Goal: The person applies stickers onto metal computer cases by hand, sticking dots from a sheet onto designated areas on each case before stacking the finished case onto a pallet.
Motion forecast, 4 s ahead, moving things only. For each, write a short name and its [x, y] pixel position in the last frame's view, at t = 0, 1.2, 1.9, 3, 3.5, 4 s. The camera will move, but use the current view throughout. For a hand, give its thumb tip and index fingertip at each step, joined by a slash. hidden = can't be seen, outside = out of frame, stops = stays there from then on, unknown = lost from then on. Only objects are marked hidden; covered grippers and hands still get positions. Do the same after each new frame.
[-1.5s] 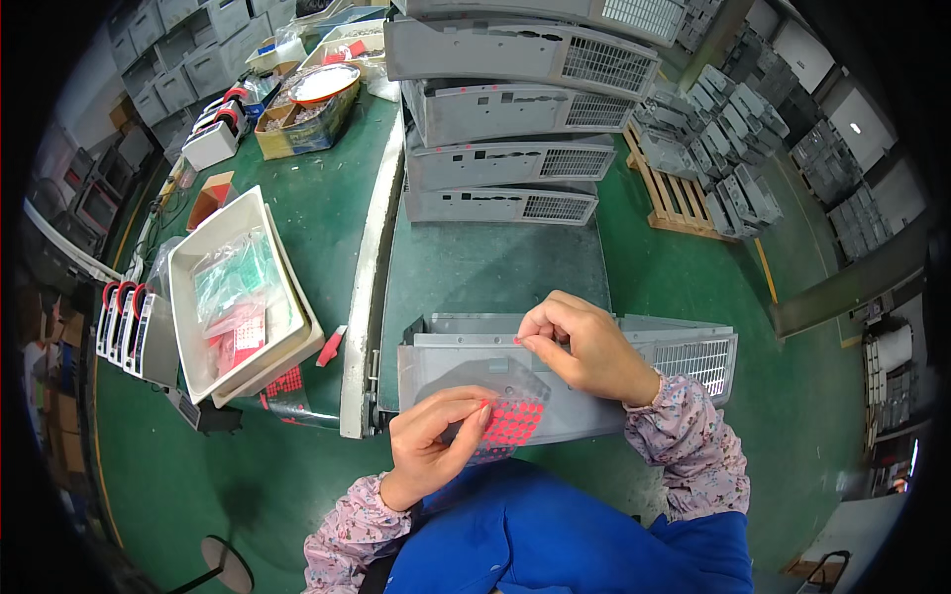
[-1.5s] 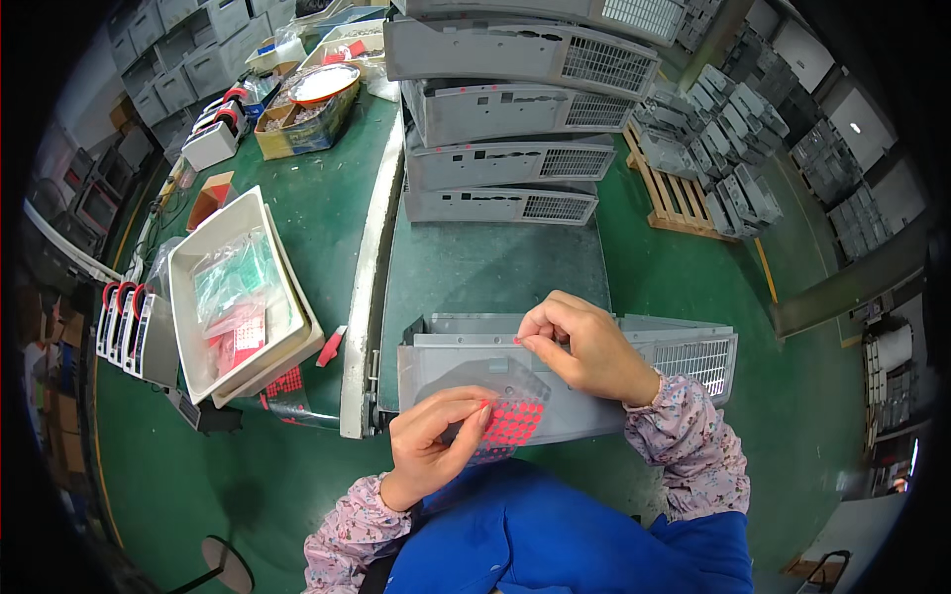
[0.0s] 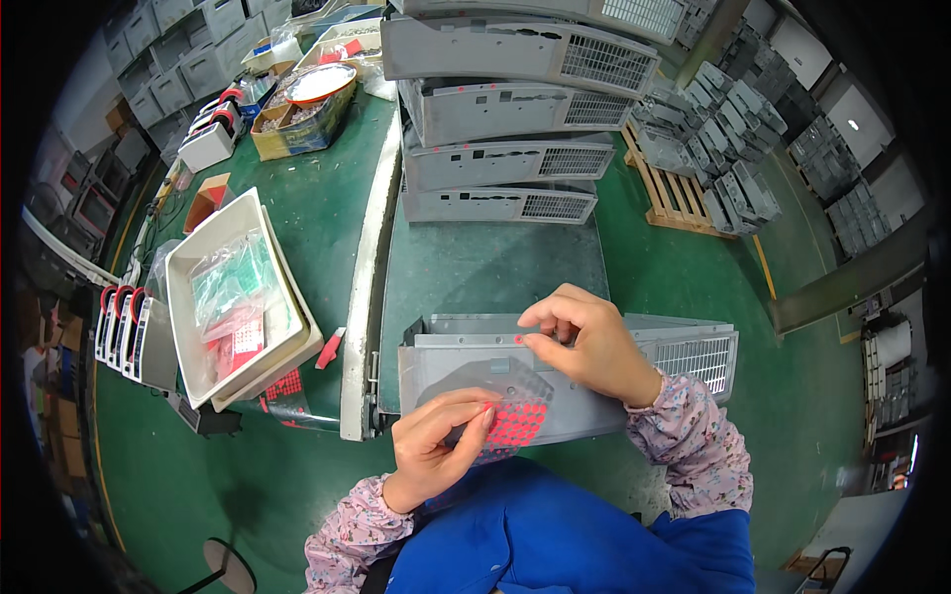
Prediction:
red dot sticker: [520, 339] [516, 319] stops
right hand: [532, 340]/[531, 328] [523, 323]/[517, 320] [491, 359]/[484, 346] [502, 366]/[493, 350] [504, 366]/[496, 354] [500, 367]/[498, 357]

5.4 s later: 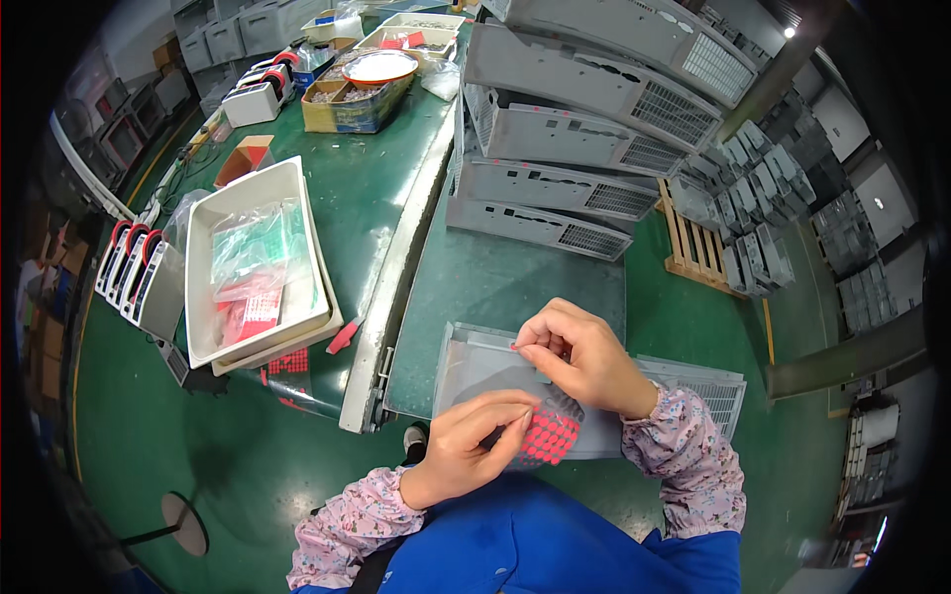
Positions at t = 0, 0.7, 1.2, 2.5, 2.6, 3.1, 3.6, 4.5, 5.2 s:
right hand: [529, 350]/[527, 345] [528, 347]/[530, 341] [527, 347]/[528, 339] [526, 353]/[525, 344] [527, 352]/[525, 344] [543, 341]/[534, 326] [527, 347]/[522, 350] [513, 345]/[513, 346] [515, 334]/[519, 336]

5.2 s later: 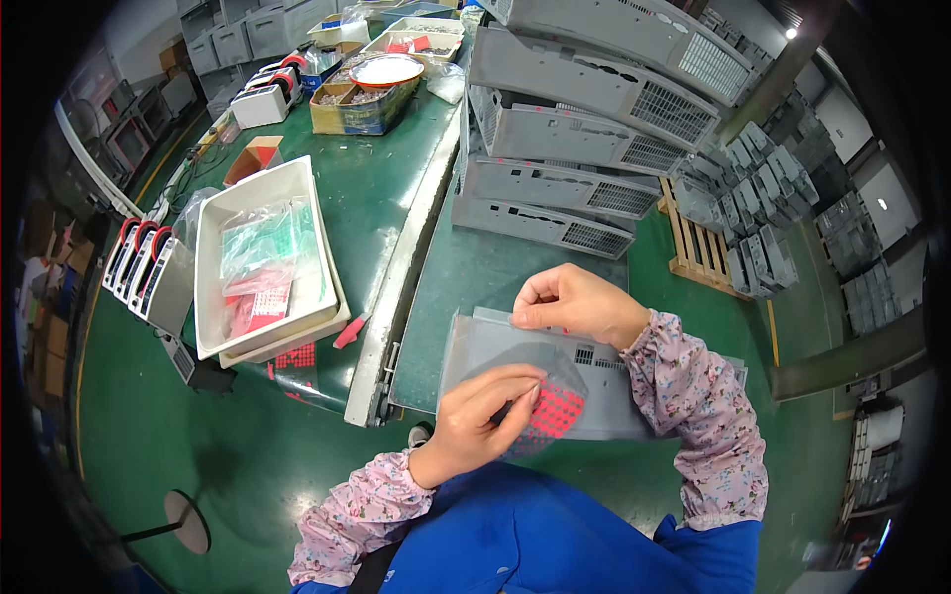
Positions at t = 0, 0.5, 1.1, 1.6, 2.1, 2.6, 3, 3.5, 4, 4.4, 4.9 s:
grey metal computer case: [594, 382] [568, 330] [646, 386] [547, 375] [555, 361] [572, 380] [592, 396] [680, 366] stops
clear sheet of red dot stickers: [554, 410] [575, 427] [357, 472] [384, 480] [475, 491] [529, 501] [617, 542] [656, 399] [660, 404] [654, 407] [649, 409]
left hand: [531, 391]/[535, 382] [560, 412]/[563, 399] [333, 452]/[338, 450] [361, 467]/[364, 465] [447, 482]/[446, 478] [505, 486]/[508, 480] [614, 511]/[614, 510] [651, 362]/[648, 359] [642, 388]/[644, 377] [647, 395]/[649, 383] [643, 394]/[644, 388]
right hand: [518, 321]/[522, 324] [620, 320]/[628, 314] [694, 362]/[694, 373] [608, 294]/[616, 295] [566, 373]/[566, 365] [579, 441]/[602, 441] [614, 358]/[635, 359] [697, 363]/[691, 348] [675, 392]/[676, 373] [669, 401]/[669, 385] [671, 402]/[671, 389]

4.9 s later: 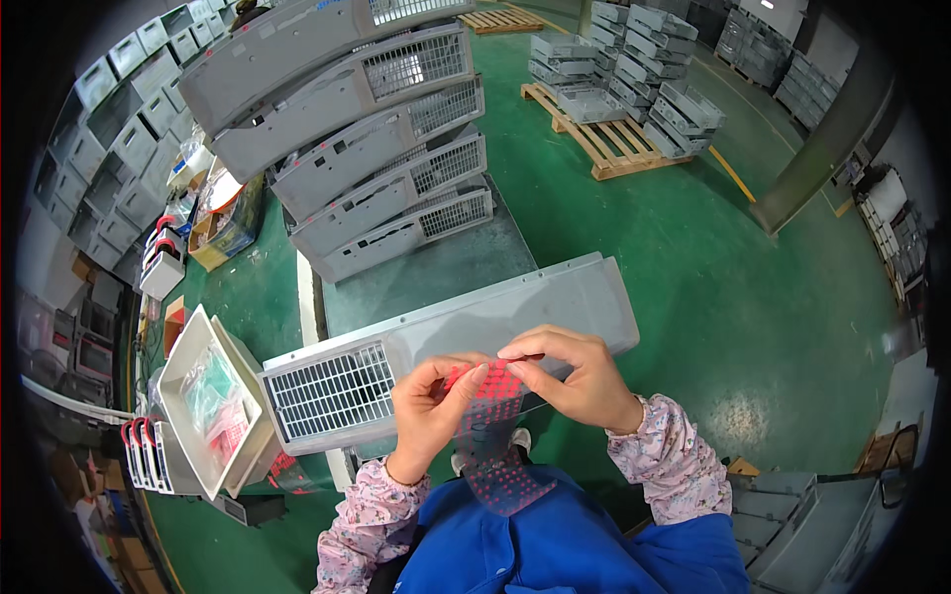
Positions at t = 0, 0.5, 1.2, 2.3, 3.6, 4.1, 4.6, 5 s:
clear sheet of red dot stickers: [492, 389] [491, 391] [480, 390] [507, 405] stops
left hand: [480, 376]/[477, 370] [480, 377]/[474, 372] [476, 374]/[472, 369] [491, 406]/[485, 402] stops
right hand: [517, 370]/[508, 356] [518, 366]/[510, 357] [508, 379]/[503, 361] [545, 297]/[546, 294] [543, 299]/[548, 298] [543, 298]/[546, 296] [543, 300]/[543, 295] [543, 294]/[540, 290]

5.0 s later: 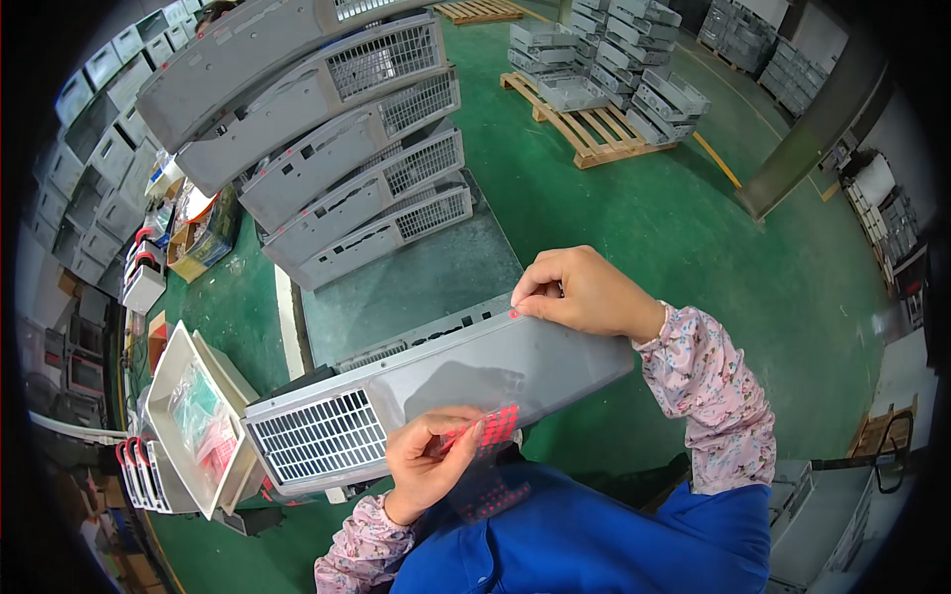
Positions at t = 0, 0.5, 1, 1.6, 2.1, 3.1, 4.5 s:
clear sheet of red dot stickers: [493, 429] [495, 431] [497, 433] [497, 436] [489, 421] [469, 394] [461, 404]
left hand: [475, 432]/[470, 427] [476, 436]/[470, 430] [477, 436]/[471, 431] [479, 437]/[472, 434] [469, 420]/[462, 416] [446, 376]/[436, 380] [464, 380]/[457, 367]
right hand: [526, 308]/[522, 303] [522, 309]/[524, 306] [523, 310]/[523, 310] [526, 319]/[523, 317] [592, 243]/[585, 240] [664, 290]/[667, 287] [494, 371]/[487, 363]

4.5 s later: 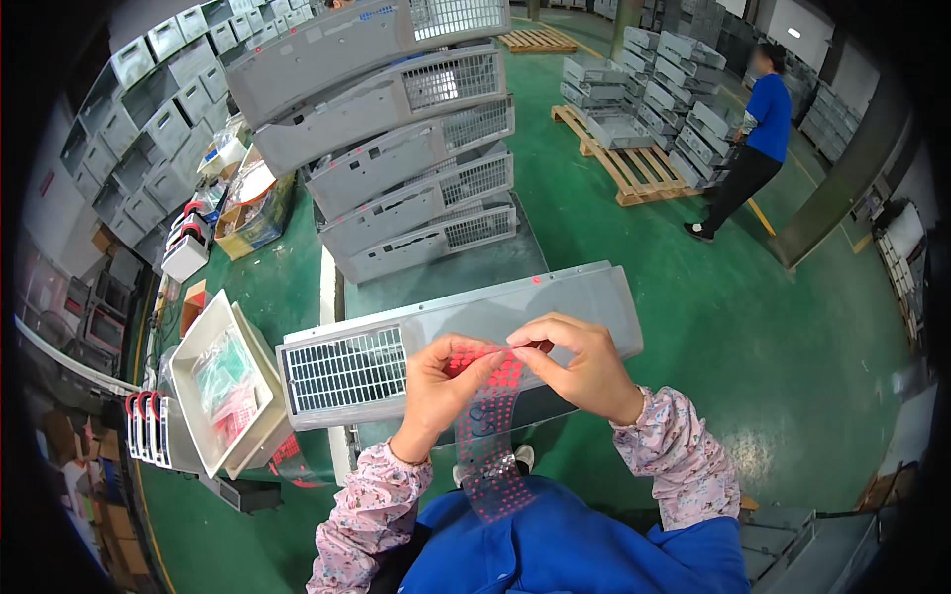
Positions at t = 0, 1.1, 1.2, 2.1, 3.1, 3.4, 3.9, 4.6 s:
clear sheet of red dot stickers: [490, 380] [483, 372] [483, 371] [498, 404] stops
left hand: [496, 361]/[491, 349] [488, 350]/[479, 348] [488, 350]/[479, 348] [493, 396]/[483, 393] stops
right hand: [523, 352]/[519, 344] [515, 362]/[509, 340] [514, 362]/[509, 340] [596, 289]/[596, 290] stops

